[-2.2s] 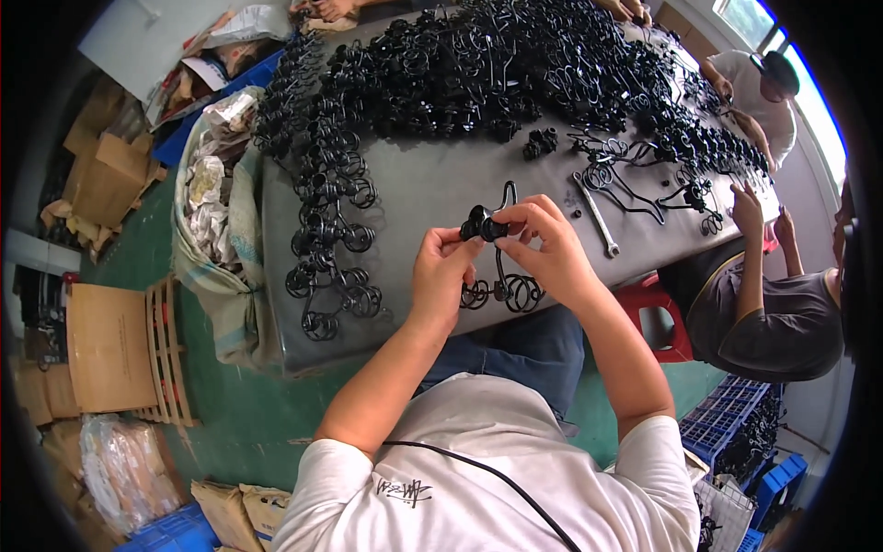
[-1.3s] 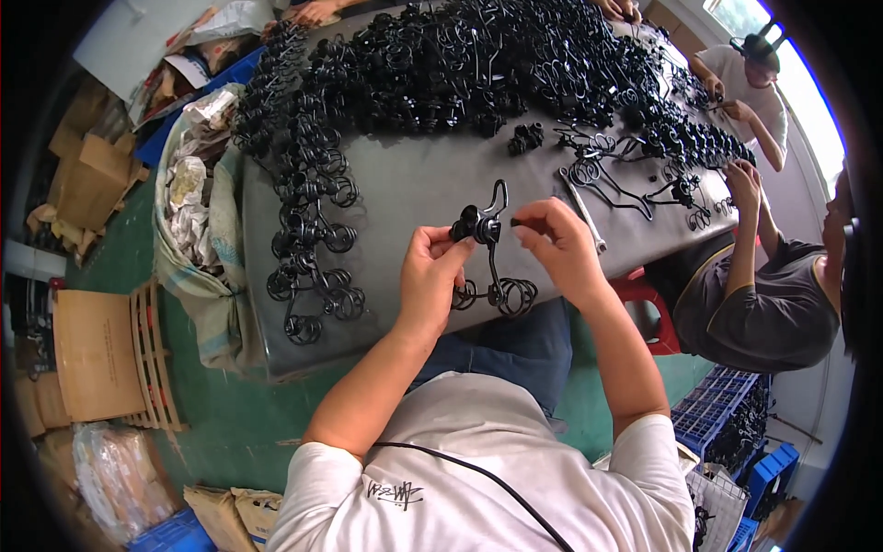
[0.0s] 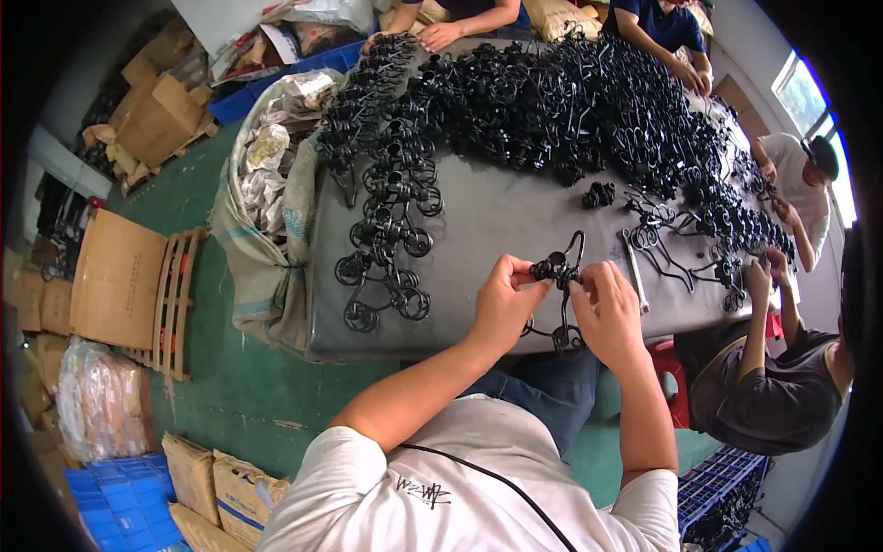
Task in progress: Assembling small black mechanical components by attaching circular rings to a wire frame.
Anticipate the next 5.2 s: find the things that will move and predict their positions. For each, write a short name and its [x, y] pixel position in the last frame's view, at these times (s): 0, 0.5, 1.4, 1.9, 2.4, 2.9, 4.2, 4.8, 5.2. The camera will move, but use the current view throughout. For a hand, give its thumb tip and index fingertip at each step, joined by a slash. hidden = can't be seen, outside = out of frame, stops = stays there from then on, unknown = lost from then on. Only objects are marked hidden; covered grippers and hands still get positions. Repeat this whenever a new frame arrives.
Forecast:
black coiled wire frame with clamp attached: [559, 290] [559, 288] [536, 267] [541, 268] [542, 270] [545, 267] [329, 344] [313, 339] [325, 332]
silver wrench: [635, 270] [635, 270] [634, 265] [612, 290] [574, 303] [590, 202] [575, 227] stops
small black nut: [577, 276] [570, 279] [554, 258] [556, 252] [559, 256] hidden hidden hidden hidden
left hand: [550, 283]/[533, 275] [548, 280]/[530, 270] [527, 268]/[505, 248] [527, 256]/[526, 218] [529, 256]/[527, 227] [528, 258]/[526, 226] [320, 329]/[313, 302] [303, 320]/[305, 292] [325, 312]/[329, 286]
right hand: [582, 273]/[589, 290] [579, 273]/[585, 285] [627, 278]/[639, 266] [587, 281]/[599, 273] [564, 296]/[567, 286] [583, 205]/[581, 219] [379, 328]/[399, 300] [360, 336]/[387, 327] [358, 342]/[382, 336]

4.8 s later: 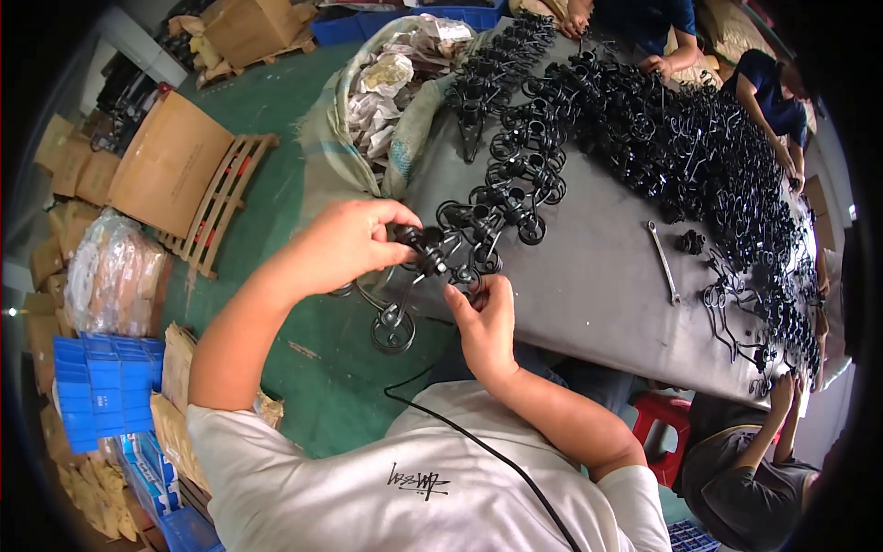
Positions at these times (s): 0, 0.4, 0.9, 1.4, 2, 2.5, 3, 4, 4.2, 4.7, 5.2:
black coiled wire frame with clamp attached: [407, 280] [414, 277] [429, 275] [443, 275] [443, 276] [446, 277] [438, 281] stops
black wire frame with two coil springs: hidden hidden hidden hidden hidden hidden hidden hidden hidden [658, 121] [630, 244]
left hand: [401, 257]/[409, 229] [421, 257]/[430, 231] [437, 265]/[445, 235] [431, 268]/[458, 204] [435, 275]/[458, 213] [432, 281]/[454, 219] [417, 274]/[441, 213] [563, 332]/[583, 310] [561, 336]/[580, 319] [568, 342]/[587, 327] [601, 318]/[615, 279]
right hand: [444, 291]/[472, 291] [435, 297]/[460, 298] [473, 310]/[495, 305] [492, 243]/[510, 200] [520, 150]/[542, 120] [515, 151]/[535, 123] [551, 205]/[568, 173] [667, 199]/[675, 190] [656, 154]/[670, 143] [644, 126]/[656, 111] [634, 287]/[633, 271]

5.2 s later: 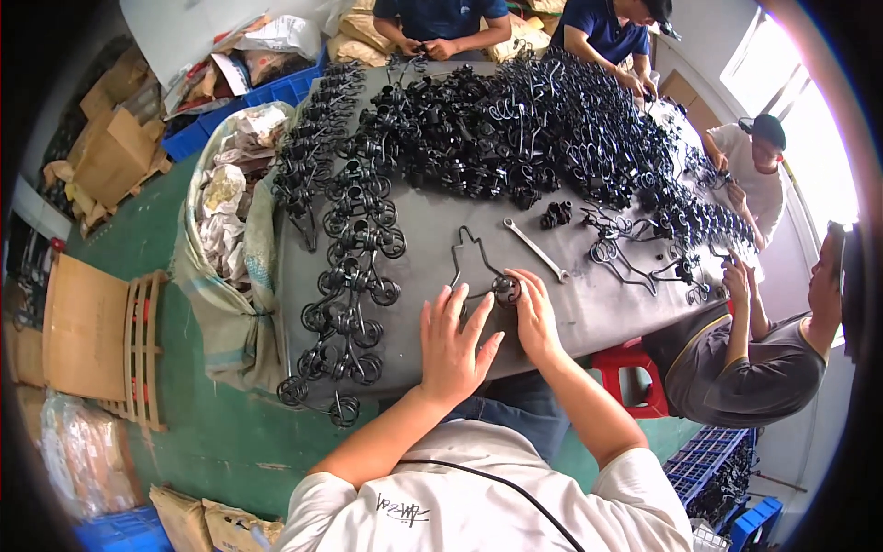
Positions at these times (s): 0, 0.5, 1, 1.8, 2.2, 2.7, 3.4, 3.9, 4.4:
black metal clamp: hidden [504, 191] [528, 262] [531, 327] [532, 320] [542, 330] [542, 310] [543, 303] [548, 302]
left hand: [494, 337]/[488, 299] [488, 325]/[488, 296] [465, 283]/[443, 252] [518, 330]/[533, 303] [527, 329]/[532, 302] [536, 341]/[540, 321] [538, 320]/[539, 294] [537, 311]/[539, 284] [541, 309]/[545, 283]
right hand: [518, 290]/[511, 275] [484, 196]/[502, 191] [537, 276]/[528, 264] [551, 324]/[553, 322] [549, 325]/[553, 323] [556, 341]/[558, 330] [564, 318]/[565, 309] [561, 310]/[563, 301] [564, 309]/[566, 301]

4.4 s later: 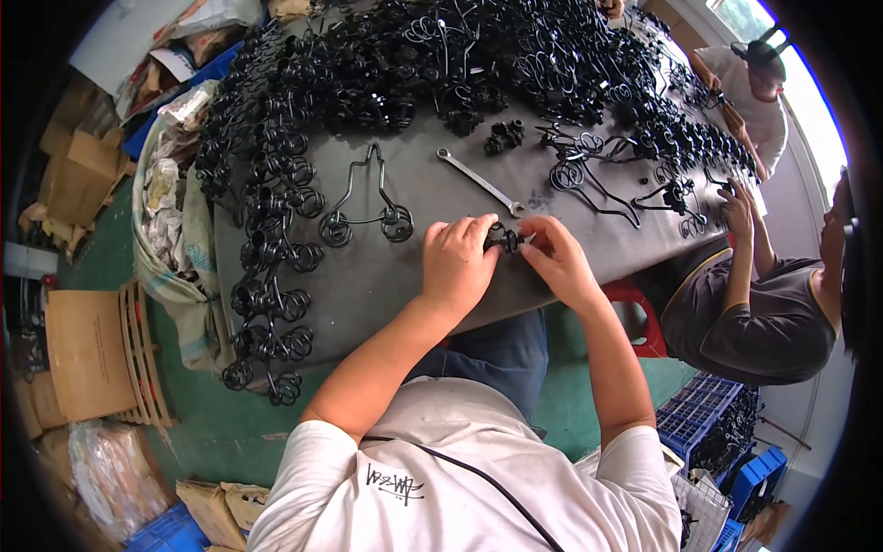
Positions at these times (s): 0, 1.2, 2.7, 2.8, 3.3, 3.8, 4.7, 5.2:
black wire frame with two coil springs: [367, 200] [365, 195] [419, 253] [421, 253] [427, 253] [431, 251] [441, 247] [441, 250]
black metal clamp: [504, 240] [492, 237] [436, 211] [435, 211] [427, 213] [421, 206] stops
small black clamp side piece: [526, 240] [545, 237] [545, 237] [545, 237] [545, 237] [545, 237] [532, 239] [526, 241]
left hand: [495, 248]/[495, 218] [396, 222]/[379, 195] [419, 223]/[417, 218] [421, 226]/[419, 217] [408, 231]/[406, 212] [405, 228]/[403, 202] [425, 233]/[424, 200] [425, 234]/[424, 199]
right hand: [525, 247]/[526, 237] [501, 250]/[501, 212] [453, 222]/[438, 194] [452, 220]/[437, 192] [446, 216]/[432, 188] [435, 212]/[425, 184] [532, 246]/[533, 223] [525, 247]/[529, 228]

